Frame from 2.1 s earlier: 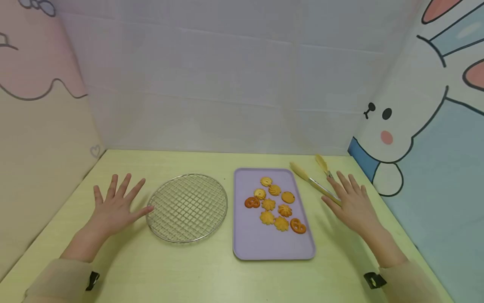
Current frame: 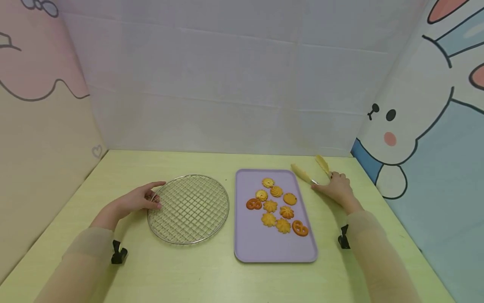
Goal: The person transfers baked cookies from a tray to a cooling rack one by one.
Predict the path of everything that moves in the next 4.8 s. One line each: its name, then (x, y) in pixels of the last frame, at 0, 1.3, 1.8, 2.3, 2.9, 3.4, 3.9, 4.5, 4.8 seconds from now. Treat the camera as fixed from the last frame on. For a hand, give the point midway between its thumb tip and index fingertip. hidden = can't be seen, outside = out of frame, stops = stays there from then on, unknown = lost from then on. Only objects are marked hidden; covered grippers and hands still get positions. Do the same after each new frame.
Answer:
yellow-tipped metal tongs: (321, 178) (324, 168) (311, 174) (297, 187) (285, 192) (282, 192) (280, 194) stops
right hand: (322, 179) (320, 169) (309, 177) (294, 191) (282, 196) (278, 196) (278, 197) (279, 199) (277, 195)

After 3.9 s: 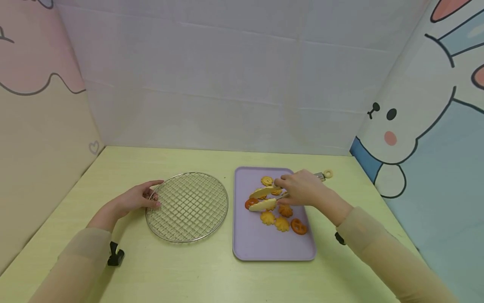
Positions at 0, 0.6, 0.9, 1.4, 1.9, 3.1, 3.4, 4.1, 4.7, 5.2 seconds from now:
yellow-tipped metal tongs: (280, 193) (279, 193) (278, 192) (268, 181) (251, 178) (217, 179) (216, 179) (220, 178) (231, 173) (250, 172)
brown pretzel-shaped cookie: (252, 203) (251, 203) (249, 201) (237, 191) (220, 184) (190, 181) stops
right hand: (278, 196) (278, 197) (276, 194) (265, 185) (249, 179) (215, 181) (214, 181) (218, 179) (228, 174) (249, 173)

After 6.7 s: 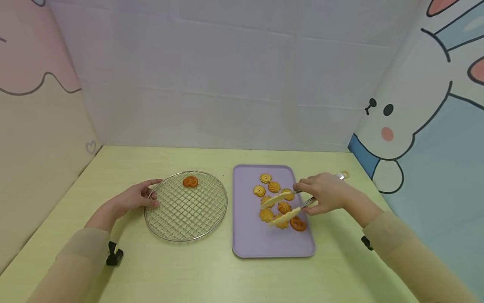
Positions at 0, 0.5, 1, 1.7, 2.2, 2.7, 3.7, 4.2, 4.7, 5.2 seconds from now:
yellow-tipped metal tongs: (299, 199) (296, 198) (293, 197) (290, 198) (289, 198) (289, 200) (280, 187) (263, 178) (247, 175) (238, 176)
golden flower-shaped cookie: (266, 215) (266, 215) (266, 215) (262, 215) (261, 217) (261, 217) (247, 203) (230, 192) (216, 185) (211, 183)
right hand: (298, 200) (295, 199) (292, 198) (289, 198) (289, 199) (288, 201) (279, 189) (262, 179) (245, 177) (236, 177)

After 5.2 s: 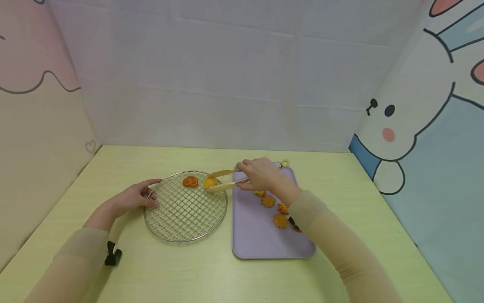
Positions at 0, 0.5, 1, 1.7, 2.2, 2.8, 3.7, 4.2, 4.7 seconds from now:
yellow-tipped metal tongs: (238, 177) (236, 177) (244, 174) (267, 173) (290, 186) (311, 195) (310, 201) (308, 202) (305, 201)
right hand: (237, 177) (236, 179) (244, 174) (266, 173) (286, 188) (309, 197) (308, 202) (306, 203) (304, 202)

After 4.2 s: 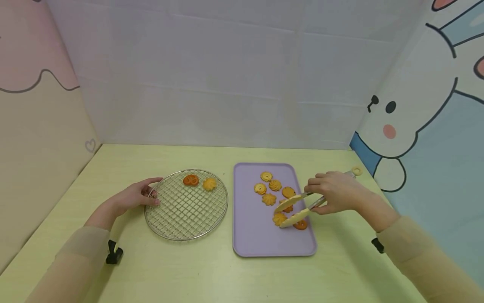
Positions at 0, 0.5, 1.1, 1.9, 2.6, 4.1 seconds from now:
yellow-tipped metal tongs: (309, 200) (306, 199) (303, 195) (285, 182) (261, 177) (249, 186)
golden flower-shaped cookie: (280, 219) (276, 217) (271, 214) (249, 199) (226, 191) (213, 197)
right hand: (308, 202) (305, 200) (301, 197) (283, 185) (257, 180) (248, 187)

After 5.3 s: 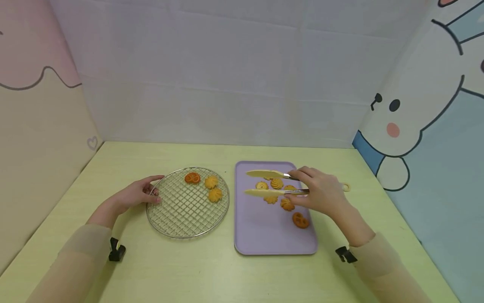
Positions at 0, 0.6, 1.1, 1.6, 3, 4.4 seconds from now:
yellow-tipped metal tongs: (290, 184) (319, 193) (333, 204) (337, 208) (335, 208) (317, 193)
brown pretzel-shaped cookie: (300, 221) (300, 221) (300, 221) (300, 221) (300, 219) (280, 203)
right hand: (287, 187) (317, 195) (331, 206) (335, 211) (333, 211) (317, 195)

